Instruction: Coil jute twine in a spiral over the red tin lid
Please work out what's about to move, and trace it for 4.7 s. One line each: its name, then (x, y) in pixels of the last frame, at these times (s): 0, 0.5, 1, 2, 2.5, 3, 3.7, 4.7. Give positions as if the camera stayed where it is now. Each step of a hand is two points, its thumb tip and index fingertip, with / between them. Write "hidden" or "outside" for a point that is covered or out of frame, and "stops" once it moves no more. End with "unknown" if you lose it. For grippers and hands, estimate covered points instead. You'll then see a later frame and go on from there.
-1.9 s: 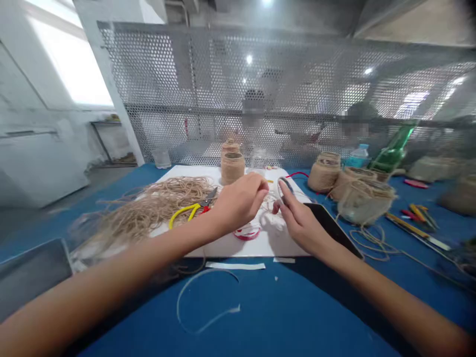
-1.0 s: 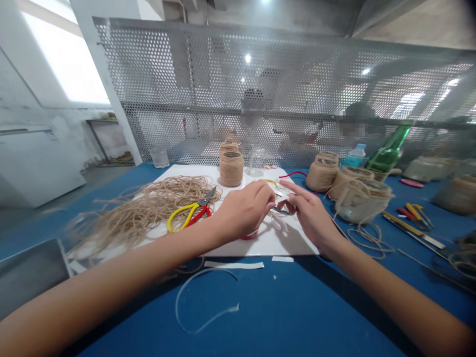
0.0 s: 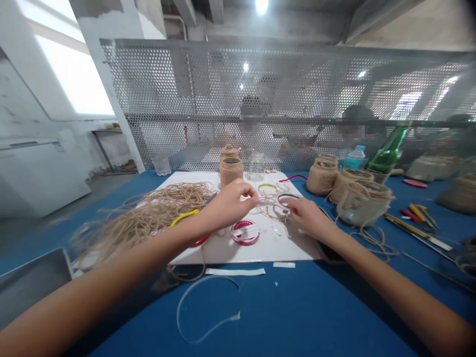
white tape strip: (261, 205) (249, 215) (245, 217) (242, 221) (242, 221) (244, 224) stops
left hand: (257, 197)/(256, 204) (241, 216)/(238, 223) (237, 216)/(236, 225) (232, 219)/(231, 223) (231, 221)/(230, 225) (232, 224)/(228, 230) (232, 225)/(224, 231) (232, 226)/(228, 225)
right hand: (292, 212)/(279, 201) (261, 215)/(262, 221) (256, 215)/(256, 220) (253, 213)/(256, 219) (251, 215)/(255, 222) (250, 223)/(252, 220) (251, 224)/(252, 219) (253, 222)/(256, 217)

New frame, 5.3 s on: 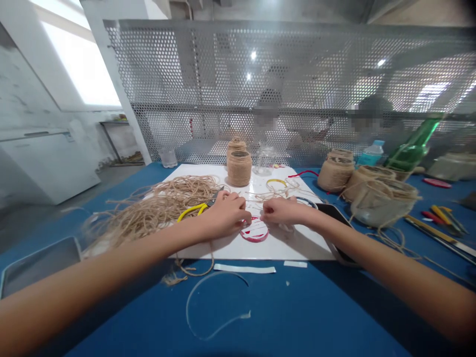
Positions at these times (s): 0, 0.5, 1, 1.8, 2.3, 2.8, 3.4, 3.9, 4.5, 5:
thin roll of double-sided tape: (306, 202) (306, 202) (306, 202) (306, 202) (299, 203) (286, 197) (287, 199) (287, 195) (293, 192) (294, 187)
left hand: (244, 221)/(246, 225) (246, 228)/(250, 230) (244, 233)/(245, 233) (239, 231)/(249, 232) (249, 220)/(258, 225) (274, 202)/(270, 200) (267, 200)/(265, 200) (267, 203)/(264, 205) (270, 206)/(262, 209) (265, 212)/(261, 215)
right hand: (263, 218)/(263, 212) (262, 219)/(262, 212) (259, 217)/(261, 216) (268, 207)/(271, 207) (307, 208)/(306, 215) (279, 210)/(280, 218) (272, 210)/(272, 212) (281, 203)/(272, 193) (284, 205)/(277, 185) (283, 202)/(273, 184)

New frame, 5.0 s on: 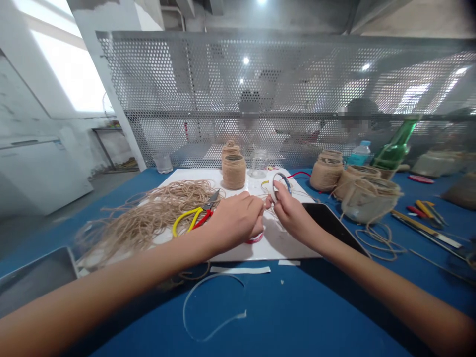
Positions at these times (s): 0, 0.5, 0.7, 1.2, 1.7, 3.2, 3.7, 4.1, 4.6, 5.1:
thin roll of double-sided tape: (280, 188) (291, 192) (287, 203) hidden hidden hidden hidden hidden (278, 209) (278, 209)
white tape strip: hidden (249, 202) (248, 209) (250, 215) (246, 218) (245, 217) (245, 219) (246, 220) hidden hidden
left hand: (258, 214)/(254, 216) (242, 207)/(239, 212) (242, 213)/(238, 218) (241, 214)/(238, 221) (235, 219)/(230, 227) (234, 220)/(232, 225) (232, 221)/(230, 225) (234, 219)/(230, 227) (238, 222)/(230, 227) (239, 226)/(236, 224)
right hand: (275, 203)/(265, 186) (289, 206)/(278, 196) (287, 212)/(278, 208) (262, 211)/(262, 217) (252, 218)/(253, 215) (254, 217)/(253, 209) (256, 218)/(256, 212) (255, 219)/(258, 216) (258, 218)/(253, 228) (262, 218)/(249, 227)

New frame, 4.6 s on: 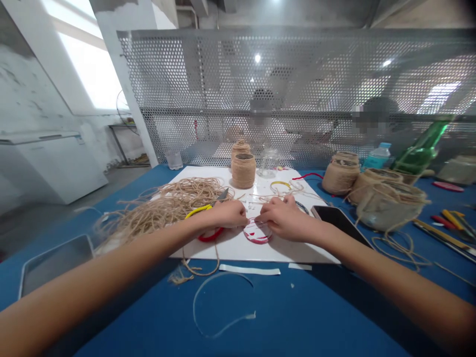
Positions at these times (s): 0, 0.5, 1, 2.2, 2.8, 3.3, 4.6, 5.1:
red tin lid: (257, 231) (257, 231) (257, 231) (259, 217) (269, 231) (267, 242) (267, 261) (263, 257)
left hand: (247, 221)/(239, 226) (248, 226)/(245, 223) (249, 216)/(242, 218) (268, 210)/(255, 206) (252, 227)/(251, 229) (255, 255)/(258, 260) (222, 216)/(220, 222) (245, 239)/(244, 243)
right hand: (269, 219)/(262, 228) (272, 219)/(259, 227) (295, 211)/(274, 211) (264, 227)/(258, 230) (273, 230)/(271, 237) (267, 249)/(265, 256) (288, 250)/(286, 255) (277, 253)/(277, 260)

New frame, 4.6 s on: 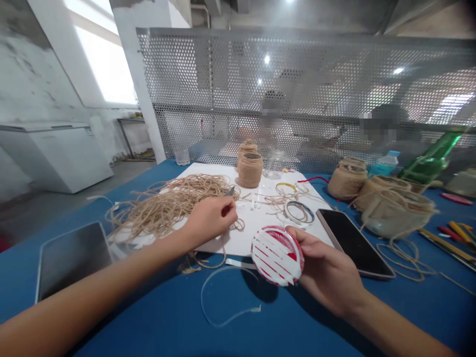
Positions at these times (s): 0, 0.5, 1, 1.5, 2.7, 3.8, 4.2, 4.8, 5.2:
red tin lid: (277, 256) (272, 252) (271, 257) (271, 255) (269, 253) (268, 253) (269, 257) (271, 248) (269, 247)
left hand: (231, 212)/(229, 218) (255, 235)/(254, 238) (263, 259)/(260, 263) (265, 255)/(262, 262) (268, 259)/(261, 264) (258, 253)/(255, 258) (231, 213)/(228, 217) (263, 261)/(263, 265) (261, 264)/(262, 266)
right hand: (299, 247)/(297, 251) (288, 248)/(288, 256) (277, 257)/(273, 265) (278, 258)/(274, 267) (276, 258)/(271, 266) (275, 258)/(270, 265) (289, 252)/(287, 261) (278, 249)/(271, 254) (276, 251)/(270, 256)

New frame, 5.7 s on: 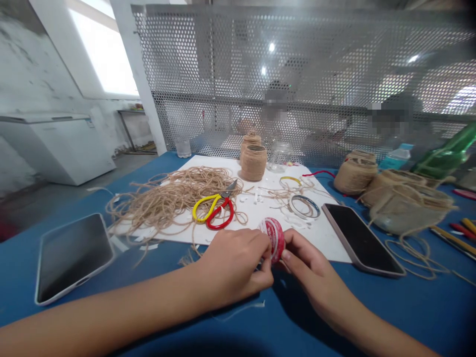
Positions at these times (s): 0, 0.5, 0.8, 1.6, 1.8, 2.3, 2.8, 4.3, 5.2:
left hand: (262, 259)/(264, 262) (259, 259)/(260, 262) (249, 234)/(249, 238) (259, 248)/(258, 250) (263, 253)/(262, 253) (263, 252)/(260, 257) (263, 254)/(260, 261) (263, 256)/(258, 260) (261, 259)/(259, 261)
right hand: (280, 248)/(274, 254) (279, 248)/(272, 254) (283, 248)/(279, 254) (287, 236)/(280, 237) (285, 239)/(278, 242) (284, 243)/(277, 247) (283, 245)/(276, 247) (283, 246)/(278, 252) (281, 247)/(276, 253)

